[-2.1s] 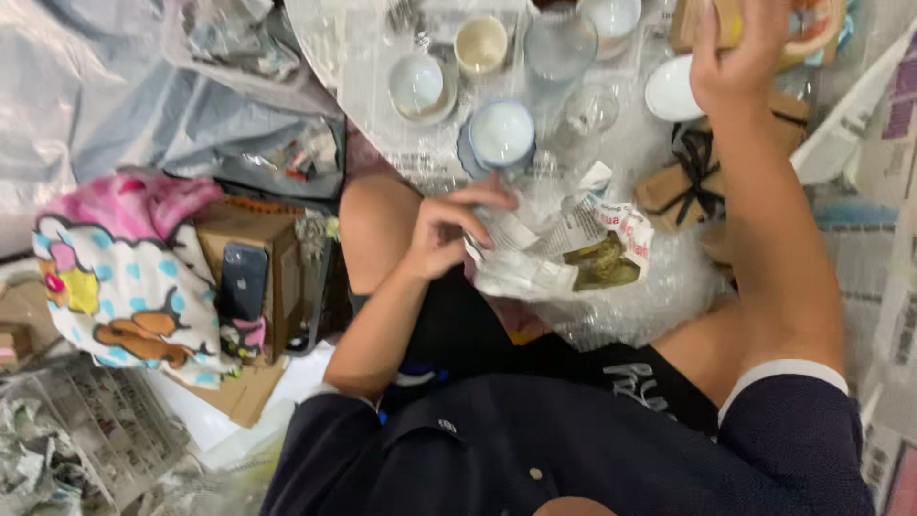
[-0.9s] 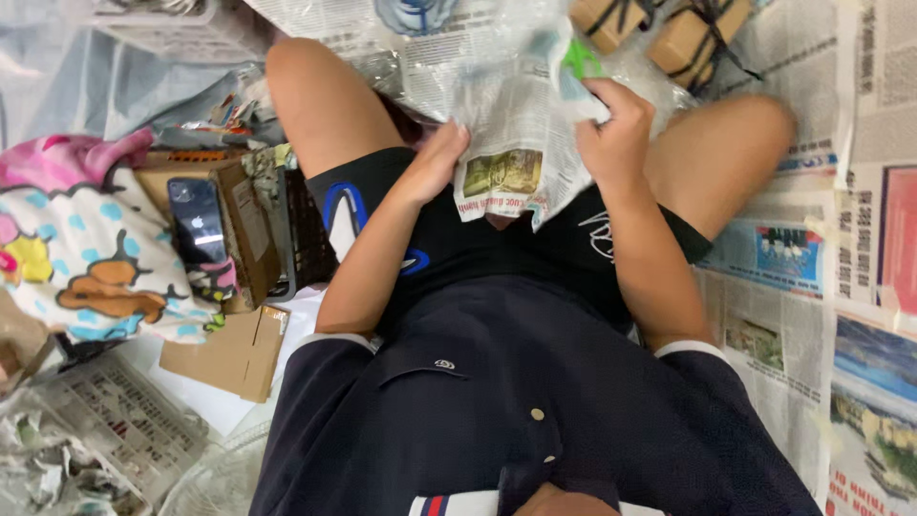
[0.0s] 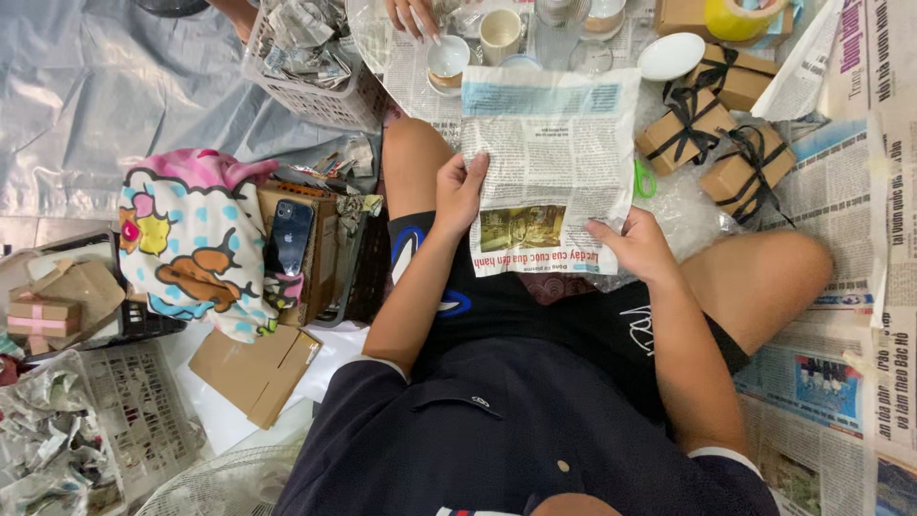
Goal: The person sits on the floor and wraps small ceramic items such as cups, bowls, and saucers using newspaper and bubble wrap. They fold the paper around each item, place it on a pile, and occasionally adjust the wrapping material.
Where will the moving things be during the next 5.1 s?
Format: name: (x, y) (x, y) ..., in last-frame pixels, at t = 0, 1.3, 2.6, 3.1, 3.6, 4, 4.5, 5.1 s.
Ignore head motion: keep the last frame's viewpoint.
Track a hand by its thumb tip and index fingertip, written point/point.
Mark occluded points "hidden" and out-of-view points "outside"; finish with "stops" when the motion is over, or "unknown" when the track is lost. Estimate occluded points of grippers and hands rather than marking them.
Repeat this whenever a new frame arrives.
newspaper sheet with blue panel and photo: (547, 169) (587, 189) (578, 212) (572, 221) (588, 234) (586, 232) (563, 251) (601, 232)
left hand: (481, 157)/(491, 161) (509, 184)/(517, 177) (529, 199)/(534, 164) (554, 218)/(560, 207) (541, 202)/(543, 191) (532, 191)/(529, 168) (558, 219)/(558, 209) (546, 206)/(544, 197)
right hand: (590, 228)/(587, 212) (644, 201)/(646, 188) (622, 211)/(627, 206) (588, 221)/(586, 212) (657, 204)/(646, 195) (650, 197)/(651, 189) (581, 217)/(580, 209) (669, 187)/(667, 180)

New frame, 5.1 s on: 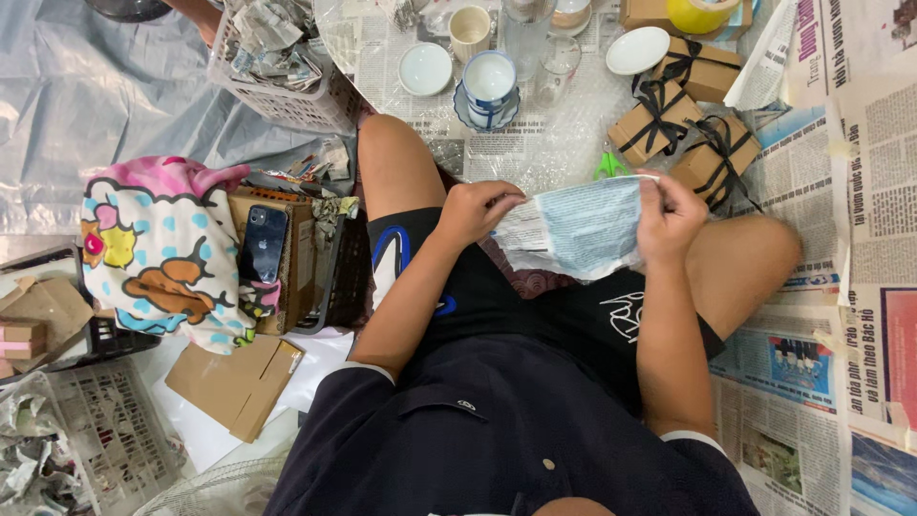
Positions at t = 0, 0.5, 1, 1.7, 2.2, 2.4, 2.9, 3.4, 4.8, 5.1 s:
newspaper sheet with blue panel and photo: (579, 226) (563, 225) (557, 175) (555, 181) (545, 221) (546, 219) (550, 207) (546, 189) (546, 211) (541, 222)
left hand: (525, 203)/(522, 193) (530, 221)/(532, 211) (503, 179)/(509, 177) (514, 196)/(516, 179) (489, 196)/(505, 203) (491, 193)/(506, 200) (500, 186)/(506, 177) (511, 187)/(513, 171) (530, 219)/(533, 196) (536, 221)/(537, 207)
right hand: (643, 180)/(641, 174) (584, 206)/(610, 169) (589, 197)/(585, 188) (582, 198)/(580, 189) (600, 203)/(583, 196) (596, 208)/(596, 170) (582, 201)/(590, 185) (582, 195)/(581, 184) (576, 202)/(586, 190) (561, 206)/(570, 192)

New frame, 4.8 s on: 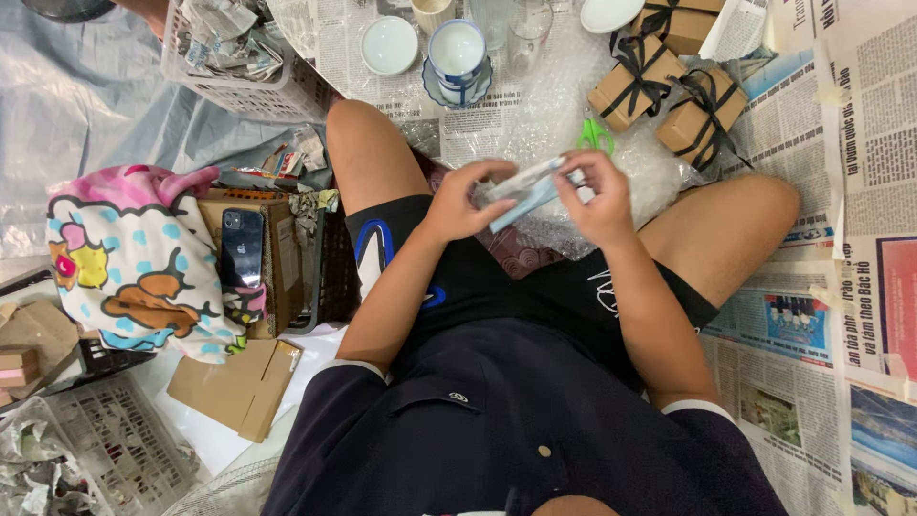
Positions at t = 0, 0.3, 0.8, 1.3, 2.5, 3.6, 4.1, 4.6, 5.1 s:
newspaper sheet with blue panel and photo: (526, 191) (522, 203) (534, 204) (544, 187) (527, 193) (514, 197) stops
left hand: (510, 201)/(511, 177) (516, 202)/(517, 187) (525, 220)/(520, 212) (523, 215)/(528, 203) (506, 192)/(509, 166) (500, 180)/(505, 147) (508, 178)/(500, 158) (510, 185)/(507, 172) (508, 186)/(502, 182)
right hand: (556, 178)/(565, 165) (541, 184)/(548, 169) (551, 177)/(556, 167) (570, 168)/(575, 158) (539, 198)/(540, 190) (530, 190)/(524, 180) (520, 196)/(516, 182) (530, 180)/(524, 176) (533, 171)/(528, 166)

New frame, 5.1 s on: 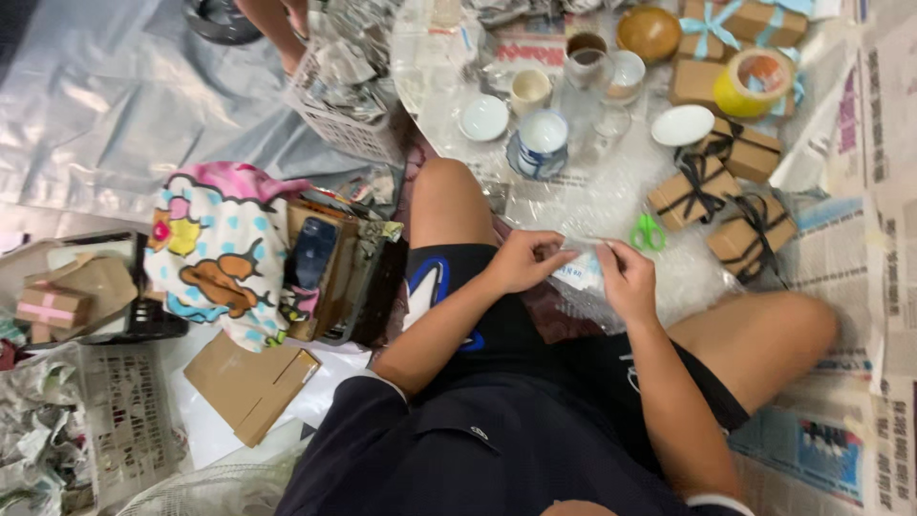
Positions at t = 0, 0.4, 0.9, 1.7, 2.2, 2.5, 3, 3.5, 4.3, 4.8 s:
newspaper sheet with blue panel and photo: (579, 265) (577, 258) (572, 263) (578, 258) (576, 268) (523, 237) (337, 112) (344, 87) (353, 52) (353, 52)
newspaper sheet with blue headline: (447, 37) (447, 37) (447, 37) (447, 37) (447, 37) (447, 37) (447, 37) (447, 37) (485, 35) (478, 46)
left hand: (572, 255)/(566, 251) (560, 258)/(573, 242) (546, 254)/(577, 252) (569, 258)/(576, 247) (563, 258)/(573, 250) (483, 201)/(486, 192) (322, 73)/(304, 68) (464, 66)/(461, 46) (497, 62)/(468, 11) (476, 53)/(452, 35)
right hand: (597, 247)/(593, 242) (587, 257)/(585, 242) (587, 265)/(582, 247) (583, 263)/(587, 248) (586, 263)/(587, 254) (567, 256)/(567, 222) (527, 208)/(519, 179) (547, 183)/(546, 157) (499, 153)/(498, 121) (498, 165)/(490, 136)

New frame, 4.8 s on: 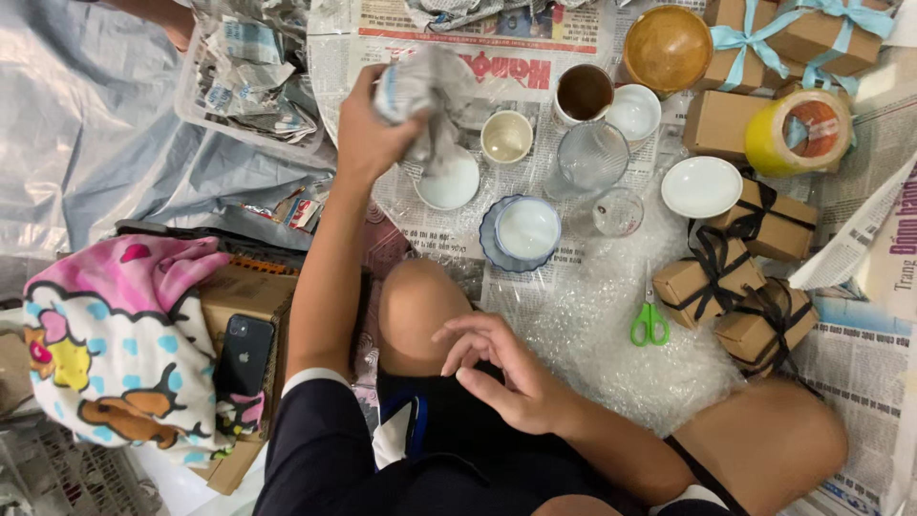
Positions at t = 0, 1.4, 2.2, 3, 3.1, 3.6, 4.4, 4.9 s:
newspaper sheet with blue headline: (427, 97) (536, 402) (581, 348) (569, 327) (576, 309) (646, 371) (652, 372) (636, 358)
light blue floral bowl: hidden (561, 365) (671, 75) (643, 95) stops
left hand: (425, 116)/(389, 72) (536, 351)/(560, 355) (571, 301)/(594, 292) (549, 281)/(580, 282) (546, 279)/(579, 279) (601, 345)/(623, 305) (585, 381)/(587, 360) (569, 370)/(559, 344)
right hand: (464, 376)/(451, 326) (643, 451)/(636, 439) (698, 128)/(706, 122) (680, 165)/(696, 130) (702, 197)/(708, 157) (731, 387)/(725, 362) (723, 429)/(725, 405) (686, 420)/(690, 413)

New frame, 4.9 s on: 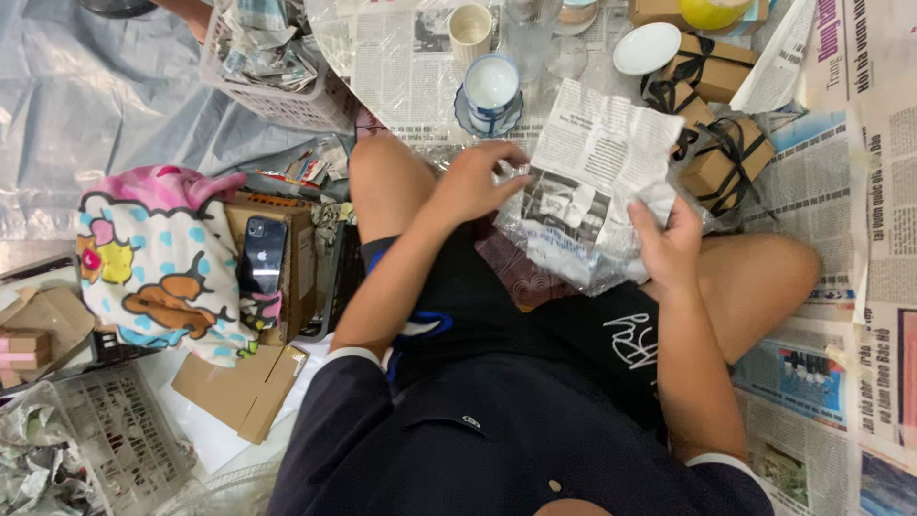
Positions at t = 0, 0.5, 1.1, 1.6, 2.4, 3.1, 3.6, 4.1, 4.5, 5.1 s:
newspaper sheet with blue headline: (592, 186) (560, 200) (554, 196) (552, 203) (552, 200) (531, 175) outside outside outside outside
light blue floral bowl: outside outside outside outside outside outside outside outside (570, 2) outside
stack of blue-and-white cups on saucer: (490, 92) (499, 91) (433, 76) outside outside stops
cream ceramic cup: (470, 29) (470, 29) (470, 29) (470, 29) outside outside stops
left hand: (525, 176)/(514, 158) (528, 125)/(465, 67) (465, 100)/(392, 61) (445, 2)/outside (489, 8)/outside outside outside outside outside outside
right hand: (632, 206)/(635, 202) (592, 213)/(594, 208) (588, 207)/(587, 206) (586, 206)/(586, 204) (583, 206)/(583, 198) (570, 185)/(571, 172) outside outside outside outside

